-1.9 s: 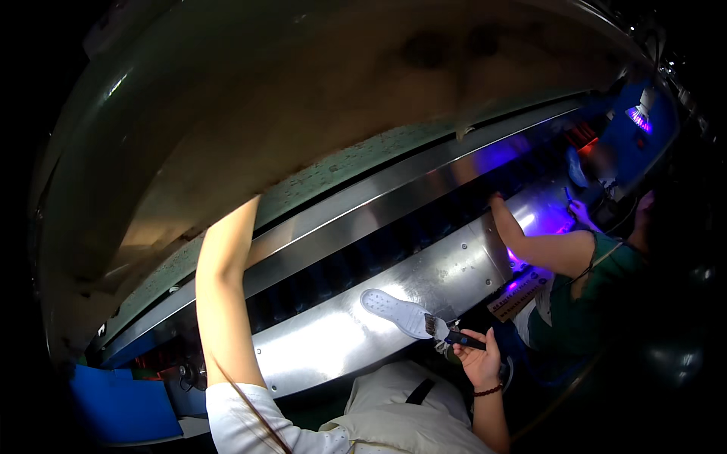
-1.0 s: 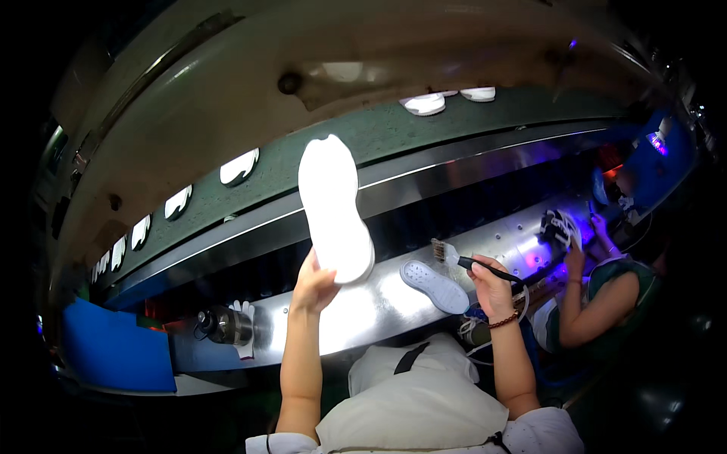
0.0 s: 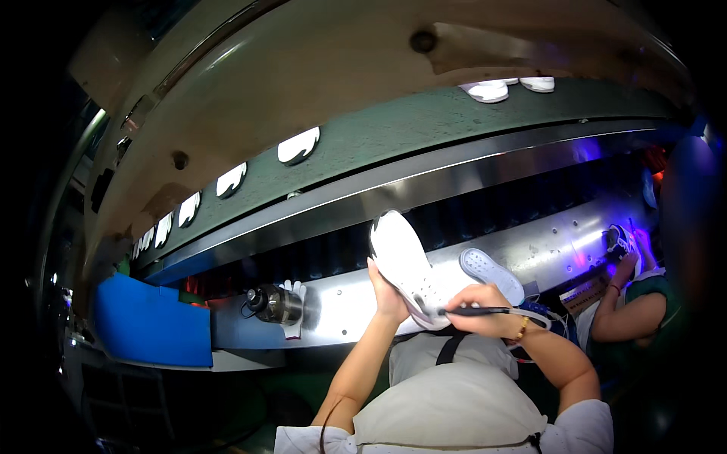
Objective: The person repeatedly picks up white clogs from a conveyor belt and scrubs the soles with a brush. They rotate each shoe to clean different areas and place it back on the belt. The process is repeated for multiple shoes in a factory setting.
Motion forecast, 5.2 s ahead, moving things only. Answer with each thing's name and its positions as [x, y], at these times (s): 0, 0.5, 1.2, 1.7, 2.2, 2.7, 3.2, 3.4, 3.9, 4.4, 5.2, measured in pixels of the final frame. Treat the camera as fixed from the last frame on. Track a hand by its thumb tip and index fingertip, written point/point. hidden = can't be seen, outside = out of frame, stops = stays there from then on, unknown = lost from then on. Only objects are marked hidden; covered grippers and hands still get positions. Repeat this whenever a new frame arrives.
black-handled brush: [466, 311] [471, 296] [477, 285] [469, 300] [496, 309] [497, 317] [501, 291] [504, 315] [491, 286] [482, 289] [484, 291]
white shoe sole: [409, 270] [431, 278] [394, 245] [402, 222] [437, 224] [470, 283] [447, 283] [430, 279] [425, 263] [420, 264] [432, 221]
left hand: [367, 259]/[407, 240] [380, 257]/[433, 240] [337, 248]/[403, 209] [372, 259]/[425, 226] [397, 252]/[433, 238] [436, 278]/[459, 273] [398, 268]/[423, 277] [379, 267]/[403, 274] [380, 238]/[434, 223] [367, 243]/[425, 222] [373, 262]/[430, 230]
right hand: [453, 313]/[448, 302] [461, 307]/[452, 294] [478, 303]/[473, 290] [465, 310]/[461, 295] [490, 319]/[479, 309] [498, 326]/[486, 321] [502, 307]/[496, 297] [499, 321]/[493, 312] [491, 295]/[489, 282] [478, 309]/[475, 298] [485, 303]/[481, 288]

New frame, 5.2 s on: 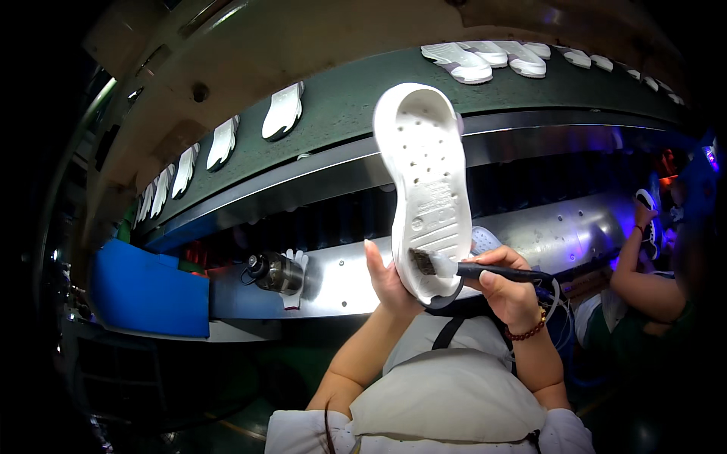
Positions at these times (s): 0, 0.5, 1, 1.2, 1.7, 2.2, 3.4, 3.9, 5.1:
black-handled brush: [477, 271] [483, 290] [489, 276] [501, 264] [515, 276] [492, 251] [538, 247] [535, 246] [484, 268]
white shoe sole: [427, 193] [444, 186] [472, 236] [467, 244] [451, 251] [467, 237] [338, 92] stops
white shoe sole: [458, 62] [458, 62] [458, 62] [458, 62] [458, 62] [458, 62] hidden [435, 123] [442, 227]
left hand: [360, 232]/[424, 203] [393, 214]/[424, 199] [443, 226]/[457, 234] [442, 232]/[452, 242] [421, 242]/[427, 253] [426, 230]/[453, 234] [460, 80]/[451, 78] [404, 160]/[398, 157] [394, 223]/[436, 211]
right hand: [476, 284]/[474, 267] [481, 293]/[473, 281] [489, 289]/[475, 280] [498, 282]/[489, 275] [512, 281]/[504, 271] [490, 257]/[483, 247] [550, 250]/[543, 243] [538, 246]/[538, 238] [470, 270]/[468, 260]

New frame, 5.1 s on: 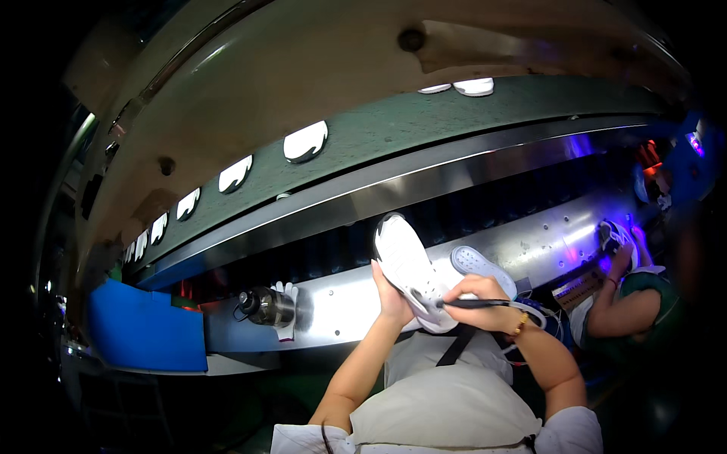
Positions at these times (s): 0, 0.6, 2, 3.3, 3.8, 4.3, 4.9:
black-handled brush: [463, 303] [471, 268] [465, 288] [496, 310] [496, 318] [481, 329] [474, 324]
white shoe sole: [413, 272] [435, 278] [397, 213] [445, 283] [408, 271] [403, 279] [383, 265]
left hand: [371, 260]/[414, 244] [381, 255]/[439, 242] [354, 251]/[411, 214] [405, 261]/[427, 272] [357, 243]/[411, 231] [350, 252]/[408, 232] [321, 243]/[389, 212]
right hand: [449, 307]/[447, 296] [463, 286]/[459, 272] [461, 308]/[456, 293] [493, 320]/[487, 311] [493, 325]/[491, 313] [466, 338]/[462, 329] [476, 334]/[471, 321]

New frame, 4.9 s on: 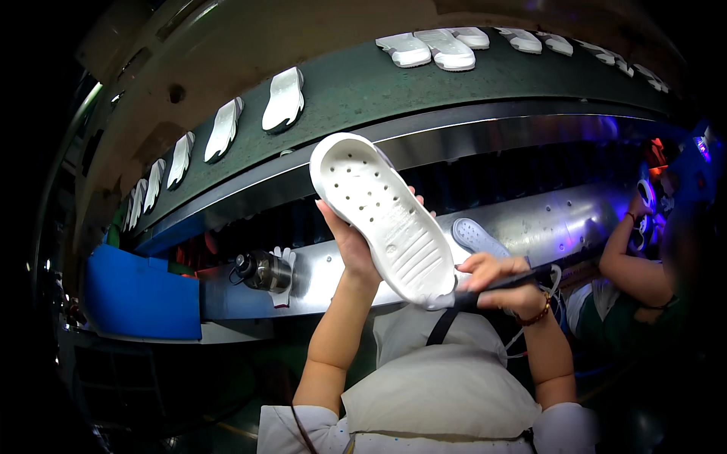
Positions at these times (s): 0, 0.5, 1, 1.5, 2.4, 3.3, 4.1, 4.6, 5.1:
black-handled brush: [471, 295] [451, 309] [469, 274] [485, 286] [503, 267] [488, 235] [513, 251] [526, 254] [527, 247]
white shoe sole: [384, 220] [403, 185] [458, 195] [459, 243] [432, 242] [446, 243] [444, 73] hidden hidden
left hand: [320, 202]/[391, 174] [354, 231]/[409, 198] [398, 220]/[430, 207] [432, 228]/[444, 242] [392, 233]/[407, 241] [415, 243]/[437, 244] [459, 77]/[431, 63] [404, 96]/[385, 75] [453, 89]/[439, 73]
right hand: [473, 305]/[469, 291] [456, 314]/[451, 297] [467, 286]/[459, 274] [481, 300]/[471, 291] [499, 276]/[492, 267] [479, 233]/[479, 226] [526, 254]/[521, 246] [536, 258]/[532, 251] [537, 250]/[532, 243]

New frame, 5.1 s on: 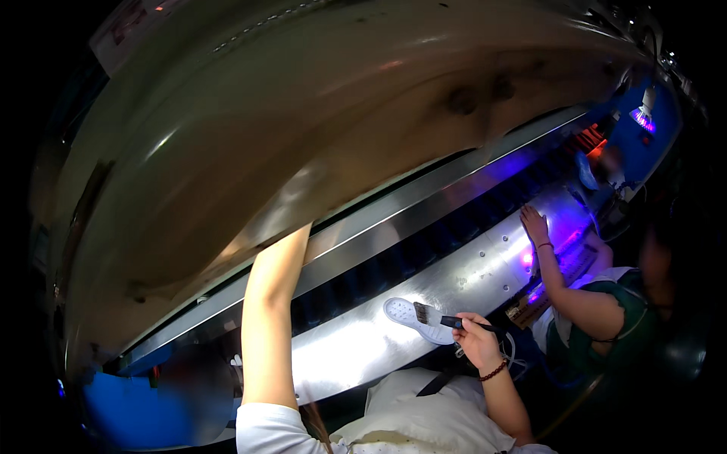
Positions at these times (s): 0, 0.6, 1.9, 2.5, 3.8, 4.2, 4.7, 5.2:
black-handled brush: [454, 322] [445, 306] [383, 388] [370, 368] [385, 400] [390, 371] [406, 393] [415, 381]
white shoe sole: hidden [289, 268] [317, 361] [323, 380] [275, 360] [304, 343] [356, 363] [355, 383]
left hand: [331, 184]/[315, 169] [283, 298]/[278, 278] [295, 343]/[329, 321] [293, 344]/[337, 322] [265, 355]/[319, 307] [282, 339]/[332, 308] [347, 341]/[369, 330] [334, 350]/[362, 350]
right hand: [466, 323]/[460, 316] [451, 308]/[449, 299] [377, 391]/[373, 382] [367, 378]/[359, 368] [390, 400]/[379, 391] [391, 393]/[379, 385] [408, 399]/[392, 393] [419, 389]/[406, 384]

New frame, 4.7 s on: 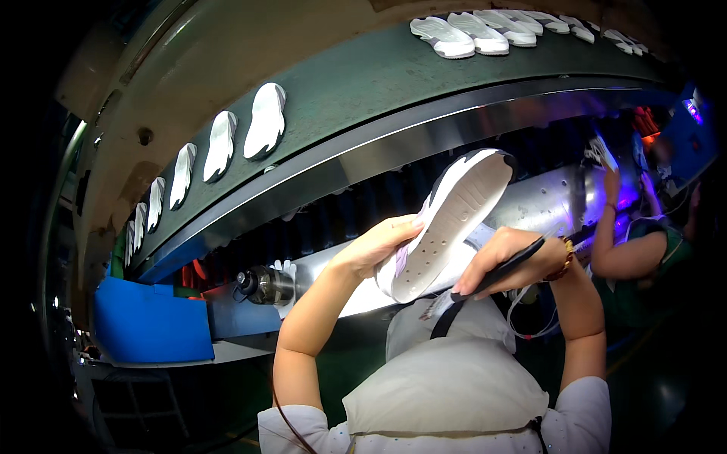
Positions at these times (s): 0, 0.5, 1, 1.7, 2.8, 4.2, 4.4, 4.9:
black-handled brush: [479, 284] [488, 274] [493, 287] [468, 246] [465, 260] [503, 230] [507, 242] [496, 234]
white shoe sole: [448, 225] [439, 256] [400, 232] [408, 231] [403, 170] [446, 231] [440, 229] [439, 215]
left hand: [423, 222]/[439, 222] [403, 237]/[428, 245] [337, 209]/[389, 201] [352, 215]/[406, 188] [363, 211]/[404, 187] [413, 222]/[427, 233] [411, 224]/[429, 229] [405, 217]/[430, 214]
right hand: [480, 292]/[466, 282] [490, 284]/[479, 275] [492, 293]/[487, 278] [459, 262]/[457, 249] [465, 273]/[458, 259] [506, 244]/[495, 237] [501, 250]/[492, 241] [490, 235]/[487, 226]

